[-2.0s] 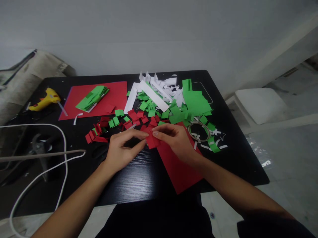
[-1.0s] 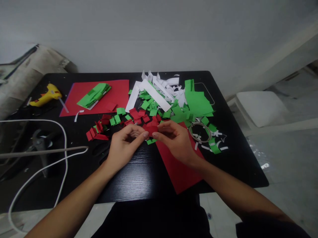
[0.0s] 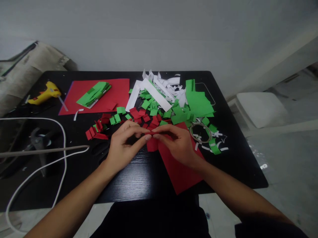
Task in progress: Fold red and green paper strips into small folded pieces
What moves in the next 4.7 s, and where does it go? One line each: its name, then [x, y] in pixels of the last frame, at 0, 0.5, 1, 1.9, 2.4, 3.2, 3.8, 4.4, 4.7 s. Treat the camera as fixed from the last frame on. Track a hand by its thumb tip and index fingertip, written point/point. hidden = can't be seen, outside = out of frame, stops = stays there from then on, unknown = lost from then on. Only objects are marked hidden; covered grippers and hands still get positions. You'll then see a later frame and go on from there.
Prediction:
red paper strip: [152, 141] [151, 144] [151, 144] [151, 146] [151, 145] [148, 141] [151, 133] stops

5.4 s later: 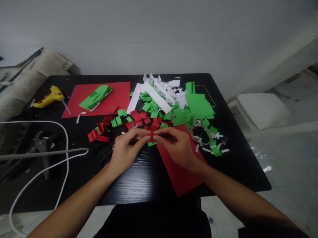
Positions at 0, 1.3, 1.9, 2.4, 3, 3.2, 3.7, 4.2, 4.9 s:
left hand: [149, 137]/[150, 134] [148, 135]/[148, 134] [148, 135]/[148, 135] [148, 136]/[148, 135] [150, 136]/[149, 137] [148, 133]/[146, 135] [151, 137]/[150, 140] [151, 138]/[149, 141] [140, 132]/[141, 136]
right hand: [153, 137]/[153, 134] [151, 140]/[154, 135] [152, 139]/[154, 134] [152, 138]/[153, 133] [152, 136]/[152, 137] [153, 135]/[153, 137] [153, 138]/[152, 139] [155, 138]/[156, 140] [157, 134]/[157, 135]

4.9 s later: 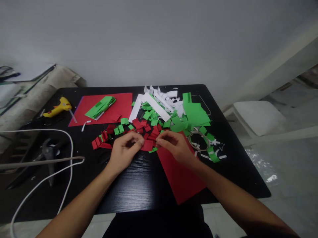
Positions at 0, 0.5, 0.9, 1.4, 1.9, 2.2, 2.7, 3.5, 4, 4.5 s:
red paper strip: [149, 145] [153, 143] [152, 141] [149, 142] [149, 142] [150, 141] [151, 138] [154, 135] stops
black-handled scissors: [107, 157] [107, 157] [107, 157] [107, 157] [107, 157] [113, 152] [119, 148] [125, 161] [131, 165] [137, 164]
left hand: [142, 139]/[142, 143] [148, 140]/[150, 138] [150, 137]/[147, 135] [146, 138]/[144, 135] [146, 138]/[144, 137] [138, 135]/[137, 133] [112, 164]/[108, 158] [120, 181]/[116, 181] [133, 181]/[123, 187] [136, 177]/[129, 182]
right hand: [157, 141]/[157, 142] [156, 140]/[156, 142] [156, 140]/[154, 132] [156, 143]/[151, 133] [156, 141]/[153, 138] [155, 143]/[153, 138] [156, 140]/[154, 135] [158, 137]/[159, 130] stops

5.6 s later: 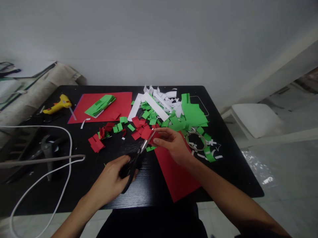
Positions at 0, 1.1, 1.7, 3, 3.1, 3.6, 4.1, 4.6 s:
red paper strip: [150, 135] [149, 135] [149, 135] [150, 144] [150, 145] [148, 150] [145, 151] [144, 150]
black-handled scissors: [138, 157] [137, 157] [137, 156] [125, 135] [125, 136] [124, 134] [118, 131] [123, 128]
left hand: [137, 168]/[129, 174] [136, 169]/[128, 176] [134, 170]/[129, 177] [148, 149]/[139, 147] [148, 148]/[139, 147] [145, 151]/[139, 147] [136, 150]/[131, 144] [140, 146]/[134, 143]
right hand: [153, 141]/[154, 131] [153, 141]/[154, 131] [153, 141]/[154, 131] [148, 154]/[153, 142] [147, 156]/[149, 141] [145, 165]/[146, 145] [147, 166]/[145, 146] [149, 151]/[146, 142]

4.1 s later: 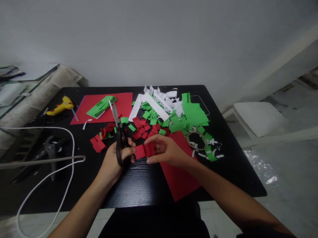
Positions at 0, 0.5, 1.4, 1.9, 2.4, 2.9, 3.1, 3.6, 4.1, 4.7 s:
red paper strip: [145, 151] [145, 150] [154, 130] [154, 130] [152, 132] [151, 133] [151, 134] [151, 137] stops
black-handled scissors: [119, 131] [123, 128] [140, 158] [141, 155] [142, 155] [142, 153] [142, 153] [142, 154] stops
left hand: [137, 149]/[132, 144] [140, 146]/[135, 143] [140, 172]/[129, 179] [141, 169]/[130, 176] [142, 166]/[133, 172] [143, 165]/[133, 172] [143, 165]/[134, 172] [144, 165]/[134, 173] [144, 168]/[135, 173] [145, 167]/[137, 175]
right hand: [147, 165]/[145, 145] [149, 151]/[147, 142] [159, 132]/[162, 126] [160, 133]/[161, 128] [156, 136]/[158, 129] [155, 138]/[157, 131] [155, 137]/[157, 131] [158, 138]/[158, 133] stops

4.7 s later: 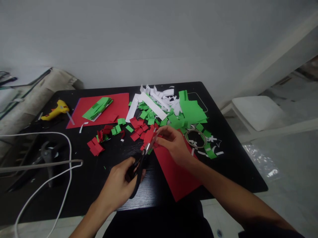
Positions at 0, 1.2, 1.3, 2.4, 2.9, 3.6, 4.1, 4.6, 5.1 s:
red paper strip: [150, 137] [150, 136] [150, 136] [155, 137] [153, 136] [162, 145] [162, 164] [150, 164] [150, 169]
black-handled scissors: [143, 157] [142, 155] [142, 155] [141, 153] [130, 144] [136, 146] stops
left hand: [144, 169]/[136, 177] [143, 167]/[136, 177] [143, 167]/[135, 177] [140, 165]/[131, 177] [125, 158]/[122, 155] [127, 154]/[128, 152] [119, 164]/[98, 182] [124, 160]/[117, 167] [141, 162]/[131, 176]
right hand: [153, 138]/[158, 134] [153, 138]/[158, 134] [153, 138]/[158, 134] [153, 137]/[158, 134] [152, 138]/[152, 132] [160, 148]/[162, 139] [162, 177]/[160, 159] [146, 172]/[149, 160] [147, 181]/[151, 163]

